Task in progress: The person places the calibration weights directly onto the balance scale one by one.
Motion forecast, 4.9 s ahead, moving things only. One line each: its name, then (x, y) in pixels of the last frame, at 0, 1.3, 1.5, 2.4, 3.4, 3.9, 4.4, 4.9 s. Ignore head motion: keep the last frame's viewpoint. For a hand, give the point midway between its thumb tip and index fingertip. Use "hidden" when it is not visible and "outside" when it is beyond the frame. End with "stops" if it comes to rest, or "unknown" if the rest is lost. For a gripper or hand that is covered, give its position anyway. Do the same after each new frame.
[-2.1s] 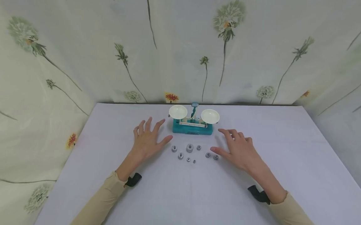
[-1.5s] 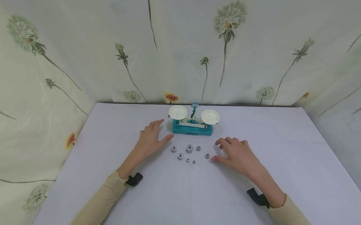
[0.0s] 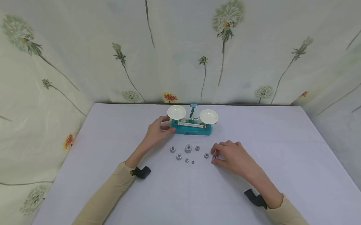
small silver calibration weight: (214, 156) (215, 157) (215, 156) (212, 156) (213, 147) (214, 135) (212, 127) (209, 123)
right hand: (218, 157) (219, 158) (219, 158) (217, 158) (218, 150) (219, 138) (216, 130) (213, 126)

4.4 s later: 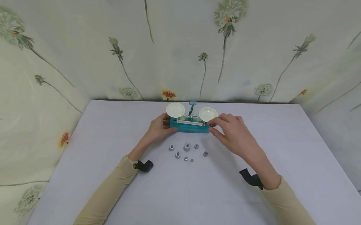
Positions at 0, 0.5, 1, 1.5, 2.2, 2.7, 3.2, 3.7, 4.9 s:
small silver calibration weight: (212, 126) (209, 122) (208, 118) (207, 115) (205, 113) stops
right hand: (216, 128) (213, 124) (212, 121) (211, 117) (210, 114) (209, 114) (209, 113) (212, 116) (208, 135)

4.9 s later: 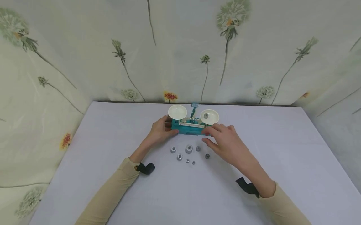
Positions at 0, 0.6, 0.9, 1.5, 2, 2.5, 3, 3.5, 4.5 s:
right hand: (210, 138) (207, 145) (207, 146) (205, 149) stops

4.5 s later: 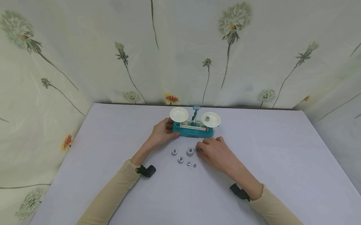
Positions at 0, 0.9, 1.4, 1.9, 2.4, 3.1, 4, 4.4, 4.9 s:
small silver calibration weight: (201, 150) (201, 147) (202, 147) (201, 145) (204, 142) (204, 140) (208, 137) (209, 132) (211, 127)
right hand: (204, 151) (206, 148) (205, 148) (206, 147) (208, 143) (209, 142) (212, 139) (214, 134) (215, 129)

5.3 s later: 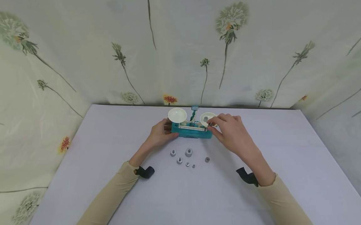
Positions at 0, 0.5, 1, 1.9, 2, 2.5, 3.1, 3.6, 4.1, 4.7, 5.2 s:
small silver calibration weight: (210, 125) (211, 122) (213, 120) (212, 118) stops
right hand: (215, 127) (216, 125) (217, 123) (217, 119) (217, 118) (216, 118) (215, 118) (217, 118) (217, 118) (217, 121) (213, 126)

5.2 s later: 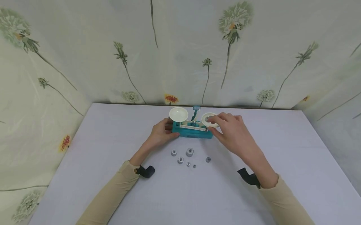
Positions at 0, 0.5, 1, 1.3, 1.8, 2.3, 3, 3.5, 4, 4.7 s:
right hand: (215, 126) (212, 131) (212, 136) (212, 139) (212, 145) (212, 151) (212, 156) stops

